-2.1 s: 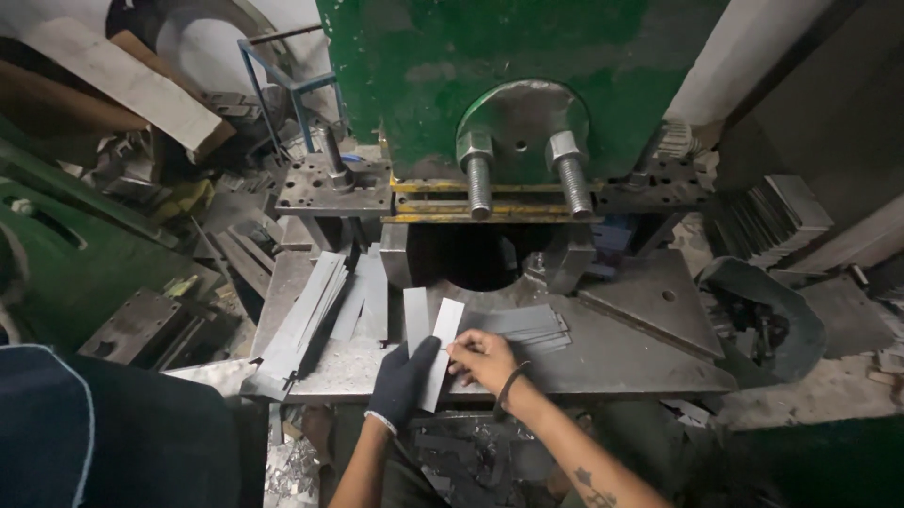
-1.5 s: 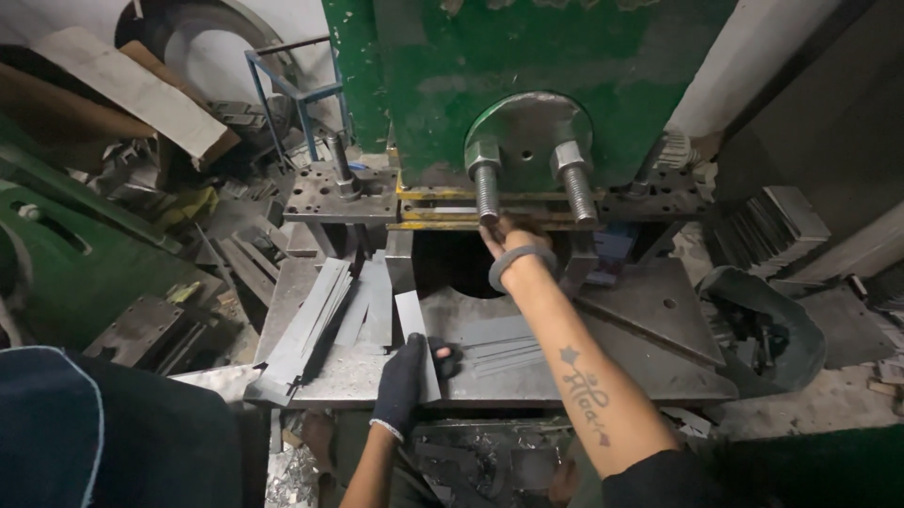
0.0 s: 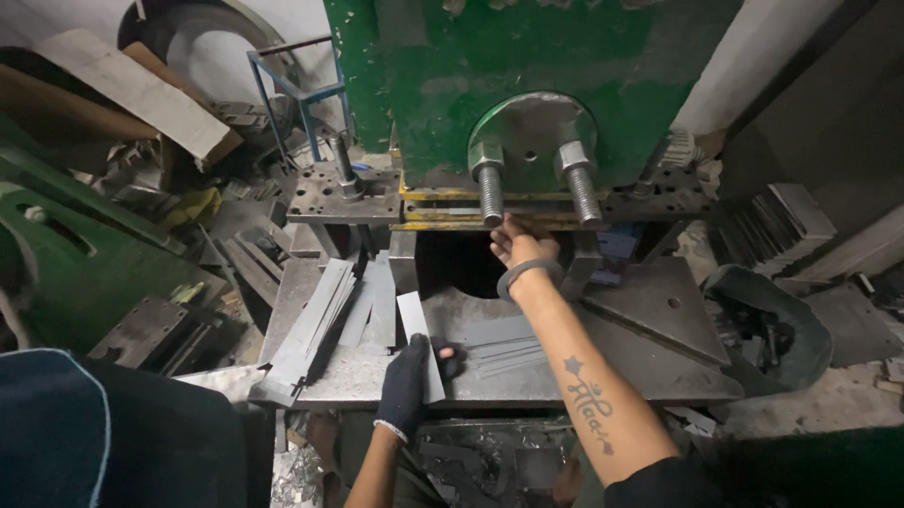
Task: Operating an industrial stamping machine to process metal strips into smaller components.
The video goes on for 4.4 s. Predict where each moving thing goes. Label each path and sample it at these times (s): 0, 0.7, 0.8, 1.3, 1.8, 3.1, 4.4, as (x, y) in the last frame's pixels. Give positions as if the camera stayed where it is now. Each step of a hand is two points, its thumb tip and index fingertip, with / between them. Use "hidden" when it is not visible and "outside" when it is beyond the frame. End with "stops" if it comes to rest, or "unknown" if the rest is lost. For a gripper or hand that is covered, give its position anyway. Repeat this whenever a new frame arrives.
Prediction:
grey metal strip: (483, 213) (479, 209) (479, 209) (493, 266) (508, 329) stops
grey metal strip: (421, 346) (419, 344) (418, 343) (418, 341) (422, 345) (478, 212) (507, 247)
right hand: (509, 220)/(512, 218) (509, 225)/(511, 221) (509, 225)/(511, 221) (519, 217)/(513, 215) (521, 340)/(520, 343) (507, 216)/(512, 215) (519, 257)/(518, 256)

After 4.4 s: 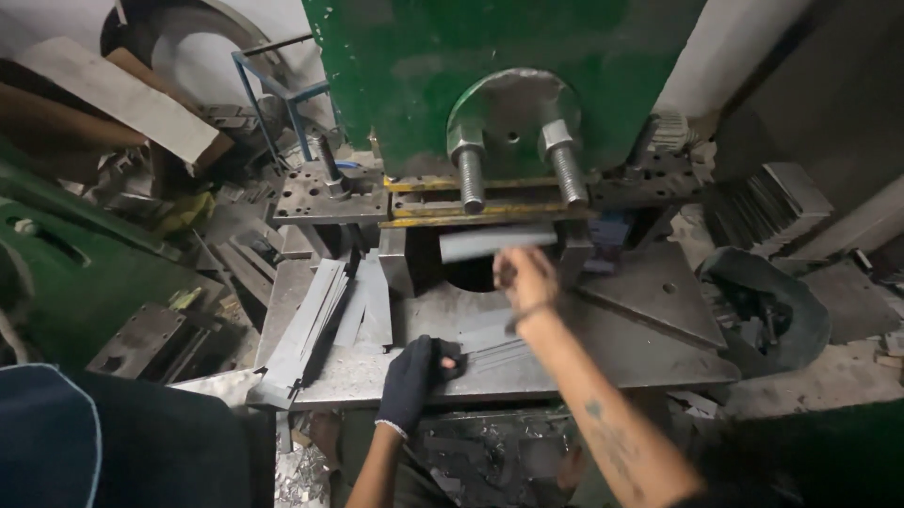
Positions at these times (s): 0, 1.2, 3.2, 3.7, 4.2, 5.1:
grey metal strip: (497, 243) (502, 321) stops
bunch of grey metal strips: (374, 298) (353, 303) (445, 439) (451, 426) (448, 427) (419, 343)
left hand: (422, 339)/(447, 352) (372, 330)/(354, 336) unknown
right hand: (510, 252)/(509, 251) (515, 373)/(512, 377) (440, 442)/(456, 430) (441, 432)/(442, 429) (438, 404)/(442, 383) (491, 209)/(503, 209)

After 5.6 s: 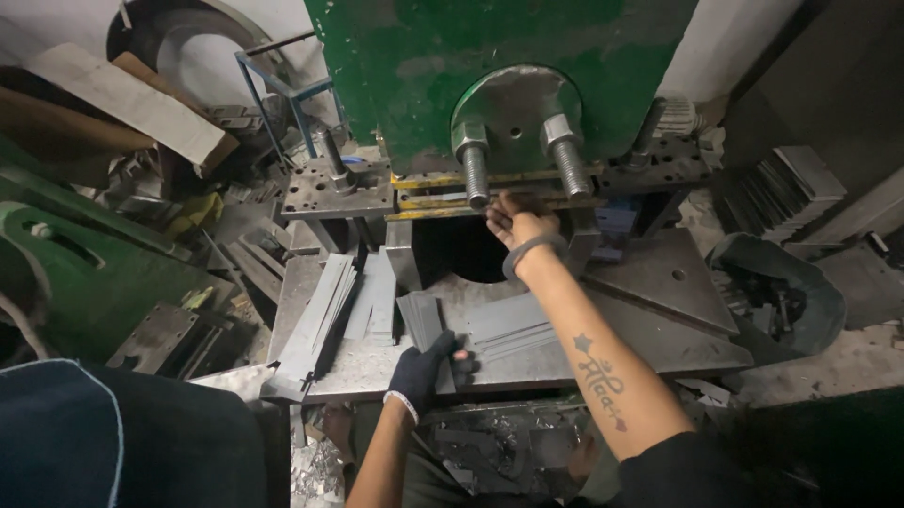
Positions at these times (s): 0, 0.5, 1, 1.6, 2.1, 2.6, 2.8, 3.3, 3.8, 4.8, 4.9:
grey metal strip: (480, 198) (487, 189) (497, 229) (510, 281) (506, 317) (506, 317) (506, 317) (506, 317) (506, 317) hidden hidden
grey metal strip: hidden hidden hidden hidden (453, 346) (491, 203) (480, 194) (476, 198) (485, 231) (507, 316) (507, 316)
left hand: (486, 323)/(456, 348) (431, 326)/(455, 345) (425, 323)/(450, 346) (454, 322)/(442, 335) (456, 341)/(434, 346) (437, 329)/(443, 341) (438, 329)/(444, 342) (437, 336)/(446, 344) (427, 332)/(442, 346) (450, 348)/(444, 353) (452, 349)/(446, 355)
right hand: (508, 203)/(511, 194) (507, 198)/(511, 200) (506, 201)/(511, 199) (516, 288)/(520, 288) (474, 339)/(477, 337) (504, 218)/(510, 216) (524, 202)/(504, 194) (518, 206)/(510, 204) (510, 209)/(518, 204) (495, 324)/(497, 324) (473, 335)/(472, 329)

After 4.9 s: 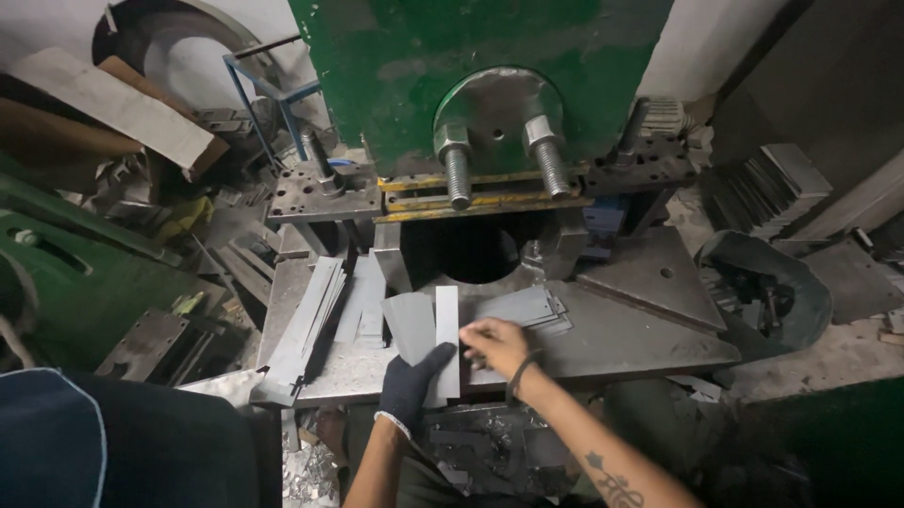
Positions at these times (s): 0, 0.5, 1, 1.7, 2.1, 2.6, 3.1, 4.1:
grey metal strip: (448, 340) (485, 199) (467, 200) (479, 206) (486, 210) (500, 318) stops
grey metal strip: hidden hidden hidden hidden hidden (442, 347) (451, 361) (475, 201)
left hand: (444, 351)/(439, 356) (426, 338)/(435, 345) (425, 340)/(437, 348) (415, 340)/(437, 345) (421, 355)/(435, 347) (438, 355)/(432, 357) (443, 363)/(440, 364) (453, 341)/(447, 346)
right hand: (466, 336)/(465, 331) (495, 215)/(500, 212) (491, 204)/(494, 204) (495, 208)/(500, 206) (504, 224)/(495, 217) (499, 332)/(500, 338) (462, 364)/(460, 359) (504, 210)/(502, 198)

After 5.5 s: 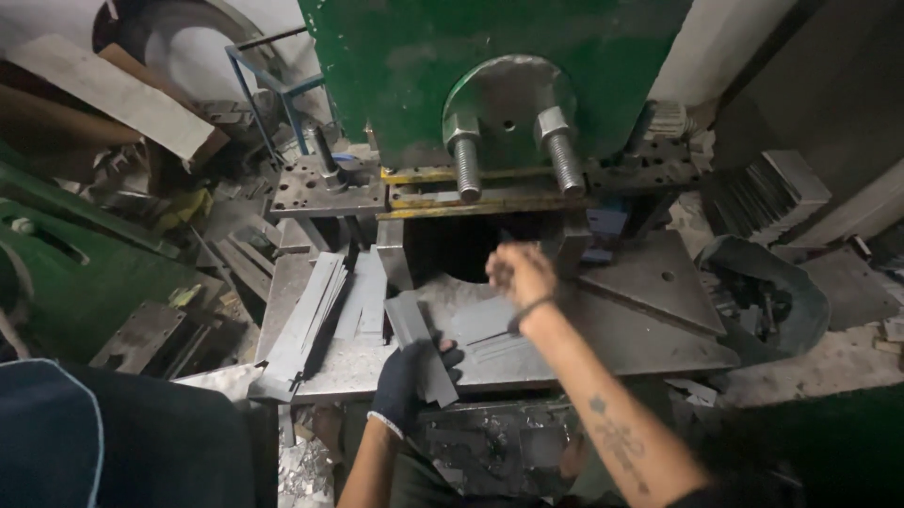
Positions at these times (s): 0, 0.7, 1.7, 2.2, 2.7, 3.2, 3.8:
grey metal strip: hidden (497, 281) (474, 189) (474, 191) hidden hidden (501, 307)
left hand: (421, 340)/(434, 332) (457, 334)/(438, 336) (422, 320)/(436, 333) (418, 325)/(439, 340) (421, 331)/(441, 335) (422, 337)/(439, 335) (443, 342)/(440, 349)
right hand: (502, 244)/(505, 241) (501, 286)/(500, 298) (504, 199)/(502, 196) (537, 200)/(506, 196) (528, 202)/(509, 201) (514, 205)/(513, 201) (499, 323)/(500, 322)

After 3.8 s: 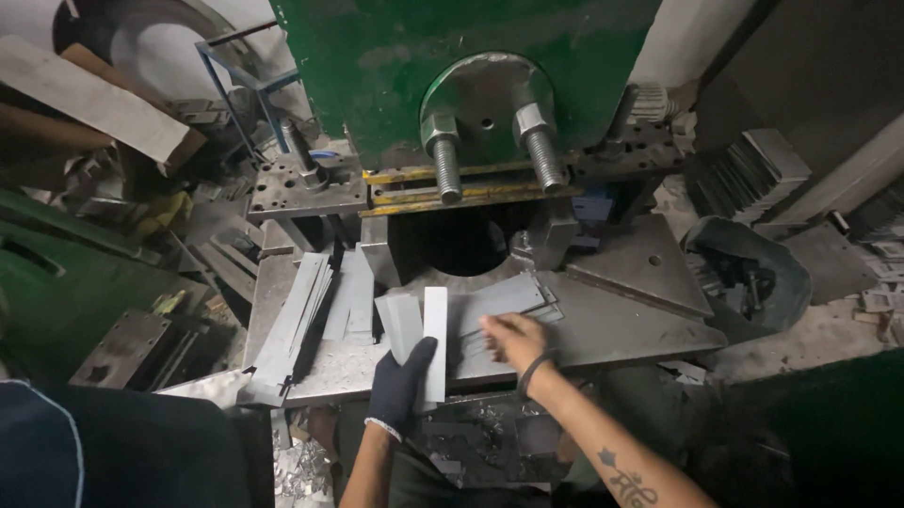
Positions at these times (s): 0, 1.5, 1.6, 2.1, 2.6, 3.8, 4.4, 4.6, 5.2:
grey metal strip: (435, 343) (451, 194) (449, 192) hidden hidden (480, 312) stops
grey metal strip: hidden hidden hidden hidden hidden (465, 251) (450, 190) (446, 192) (465, 213)
left hand: (428, 346)/(426, 353) (409, 338)/(424, 345) (410, 337)/(427, 346) (406, 335)/(428, 343) (409, 348)/(421, 336) (414, 338)/(426, 339) (415, 338)/(425, 339) (414, 339)/(424, 341) (407, 341)/(424, 337)
right hand: (484, 324)/(486, 322) (491, 200)/(490, 196) (486, 201)/(488, 198) (513, 201)/(485, 198) (489, 201)/(478, 193) (478, 263)/(487, 259) (484, 196)/(484, 193) (492, 200)/(483, 197) (495, 202)/(489, 195)

